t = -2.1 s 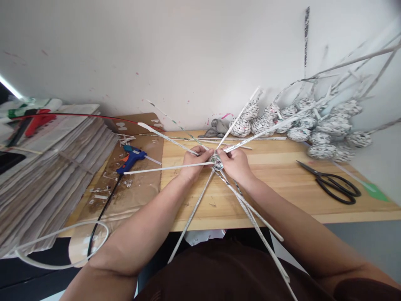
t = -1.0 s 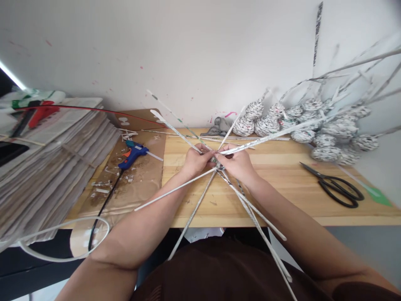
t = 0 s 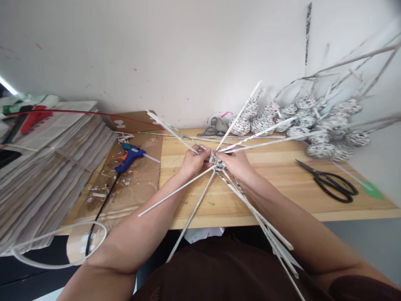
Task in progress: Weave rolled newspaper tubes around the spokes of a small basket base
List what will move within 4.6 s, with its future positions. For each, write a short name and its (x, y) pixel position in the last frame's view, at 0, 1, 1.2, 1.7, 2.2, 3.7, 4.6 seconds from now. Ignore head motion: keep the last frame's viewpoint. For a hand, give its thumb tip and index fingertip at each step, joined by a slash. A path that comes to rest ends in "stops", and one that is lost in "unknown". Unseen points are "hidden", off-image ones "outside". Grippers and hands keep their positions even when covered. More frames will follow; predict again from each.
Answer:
left hand: (215, 147)/(207, 151) (215, 154)/(212, 150) (216, 155)/(212, 152) (216, 158)/(214, 155) (217, 156)/(211, 154) (213, 156)/(210, 151) (213, 151)/(208, 147)
right hand: (215, 153)/(215, 156) (216, 152)/(218, 155) (215, 153)/(218, 155) (215, 153)/(216, 154) (219, 146)/(220, 147) (215, 152)/(217, 153) (213, 155)/(212, 150)

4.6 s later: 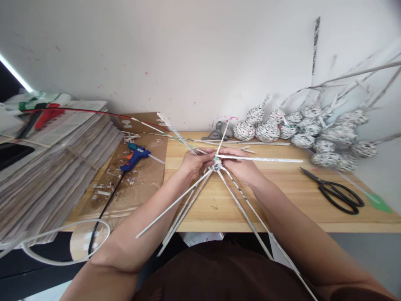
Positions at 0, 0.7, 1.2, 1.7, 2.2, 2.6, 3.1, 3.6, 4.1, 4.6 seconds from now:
woven newspaper basket base with long spokes: (216, 164) (219, 169) (212, 160) (215, 159) (219, 162) (228, 157) (228, 161) (221, 166) stops
left hand: (218, 155)/(213, 151) (225, 164)/(218, 161) (217, 150)/(209, 154) (216, 151)/(209, 155) (221, 154)/(213, 156) (217, 148)/(214, 145) (219, 151)/(221, 159) (222, 159)/(218, 157) (222, 159)/(217, 160) (222, 162)/(217, 162)
right hand: (218, 159)/(217, 154) (220, 156)/(219, 159) (229, 142)/(228, 148) (218, 157)/(217, 157) (215, 155)/(217, 160) (226, 148)/(230, 154) (223, 153)/(225, 157) (216, 157)/(219, 163) (220, 153)/(224, 156) (217, 155)/(220, 157)

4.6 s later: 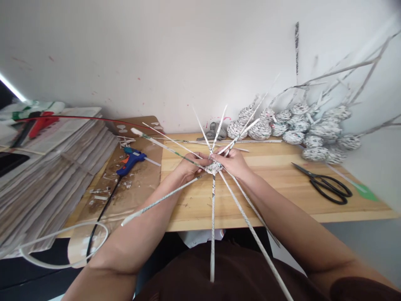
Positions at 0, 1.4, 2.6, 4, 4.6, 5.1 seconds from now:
woven newspaper basket base with long spokes: (214, 166) (215, 164) (215, 162) (202, 149) (198, 147) (208, 154)
left hand: (216, 161)/(211, 161) (216, 161)/(213, 157) (215, 155)/(211, 154) (202, 140)/(192, 143) (195, 141)/(188, 145) (205, 148)/(196, 152)
right hand: (211, 155)/(214, 156) (214, 154)/(216, 153) (215, 150)/(216, 152) (208, 165)/(207, 160) (200, 180)/(200, 177) (214, 164)/(209, 157)

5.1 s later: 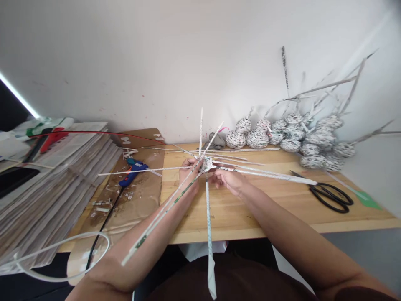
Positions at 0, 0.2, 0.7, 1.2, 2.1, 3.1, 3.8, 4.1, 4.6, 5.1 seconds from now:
woven newspaper basket base with long spokes: (207, 164) (208, 165) (214, 171) (215, 172) (214, 175) (218, 172) (216, 179) (216, 180) (214, 177) (213, 176)
left hand: (204, 158)/(196, 163) (205, 159)/(198, 163) (214, 163)/(206, 166) (213, 163)/(208, 168) (215, 168)/(212, 165) (214, 175)/(213, 161) (216, 172)/(206, 171) (216, 176)/(207, 172) (215, 170)/(209, 165) (214, 168)/(209, 168)
right hand: (213, 174)/(208, 168) (210, 170)/(205, 157) (212, 162)/(216, 162) (213, 160)/(219, 159) (211, 163)/(214, 166) (217, 162)/(217, 163) (214, 168)/(215, 169) (214, 168)/(215, 169) (212, 168)/(216, 163) (213, 167)/(213, 168)

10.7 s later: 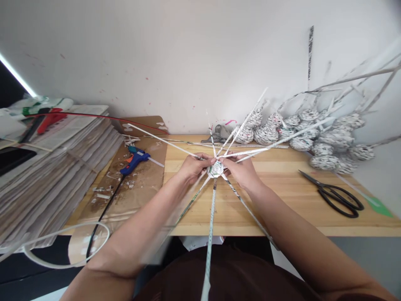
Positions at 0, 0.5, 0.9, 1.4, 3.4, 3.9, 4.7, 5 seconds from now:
woven newspaper basket base with long spokes: (216, 169) (217, 171) (217, 168) (215, 166) (205, 149) (208, 151) (211, 152) (209, 154)
left hand: (219, 161)/(213, 160) (220, 164)/(215, 164) (218, 159)/(213, 160) (215, 159)/(212, 162) (202, 143)/(196, 147) (204, 145)/(198, 150) (208, 148)/(201, 151) (210, 149)/(203, 152)

